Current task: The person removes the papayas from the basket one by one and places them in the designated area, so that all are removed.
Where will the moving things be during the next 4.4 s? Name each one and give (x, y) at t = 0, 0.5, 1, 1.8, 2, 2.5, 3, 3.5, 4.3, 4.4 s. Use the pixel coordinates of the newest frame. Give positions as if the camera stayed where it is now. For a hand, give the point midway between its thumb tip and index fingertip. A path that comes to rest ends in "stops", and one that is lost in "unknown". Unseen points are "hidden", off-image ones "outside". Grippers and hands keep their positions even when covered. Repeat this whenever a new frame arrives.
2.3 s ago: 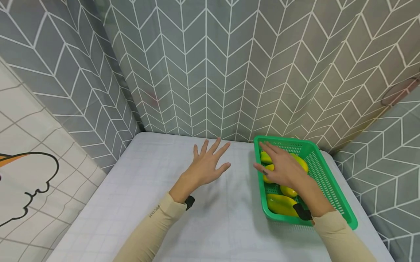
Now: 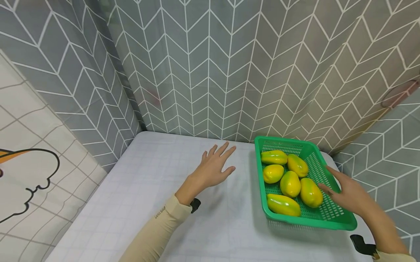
right hand: (324, 177) (331, 183) (338, 189) (337, 188) (337, 189) (333, 190) stops

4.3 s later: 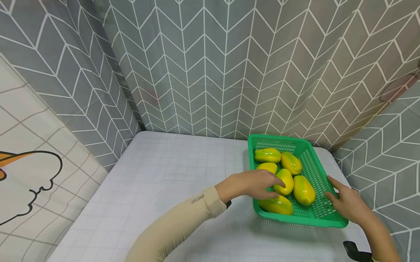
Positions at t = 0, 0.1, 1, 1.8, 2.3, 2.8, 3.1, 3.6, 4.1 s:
yellow-green papaya: (276, 205) (276, 205) (276, 205) (280, 204) (281, 204) (281, 204) (281, 204) (283, 203) (284, 198)
left hand: (283, 195) (284, 196) (286, 207) (285, 207) (287, 207) (290, 209) (290, 209) (293, 209) (293, 205)

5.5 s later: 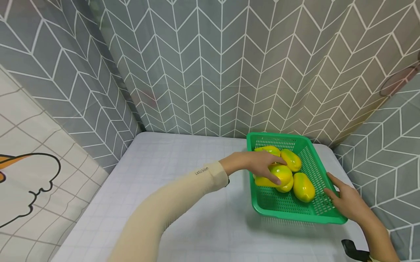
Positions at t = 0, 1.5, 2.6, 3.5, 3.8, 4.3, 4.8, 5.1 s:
yellow-green papaya: (274, 176) (232, 155) (204, 156) (190, 157) (190, 159) (189, 159) (190, 159) (196, 160)
left hand: (285, 175) (241, 148) (208, 149) (192, 151) (190, 152) (190, 153) (189, 148) (193, 144)

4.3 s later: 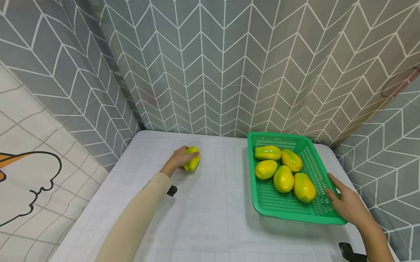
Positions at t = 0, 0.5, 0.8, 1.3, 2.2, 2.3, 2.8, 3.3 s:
yellow-green papaya: (192, 159) (193, 159) (199, 160) (207, 162) stops
left hand: (190, 152) (190, 147) (194, 143) (211, 141) (240, 146) (243, 147) (264, 156) (277, 164)
right hand: (330, 181) (330, 180) (329, 181) (329, 182) (330, 186) (330, 186) (331, 189) (331, 190)

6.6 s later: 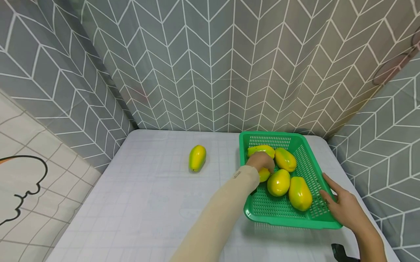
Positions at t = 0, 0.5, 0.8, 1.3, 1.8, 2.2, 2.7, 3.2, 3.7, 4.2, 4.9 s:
yellow-green papaya: hidden hidden hidden (263, 168) (262, 162) (253, 153) (233, 148) (215, 146) (197, 146) (184, 146) (177, 153)

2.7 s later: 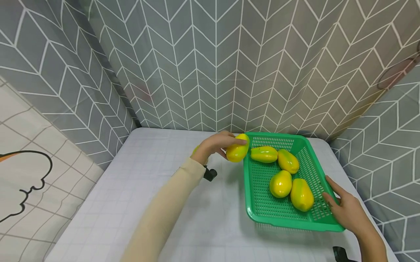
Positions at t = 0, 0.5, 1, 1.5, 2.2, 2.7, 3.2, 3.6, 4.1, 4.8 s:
yellow-green papaya: (238, 148) (219, 146) (201, 145) (187, 145) (180, 152) (181, 156) stops
left hand: (243, 145) (222, 142) (202, 140) (187, 139) (180, 148) (180, 152) (180, 153) (181, 154) (179, 148) (192, 128)

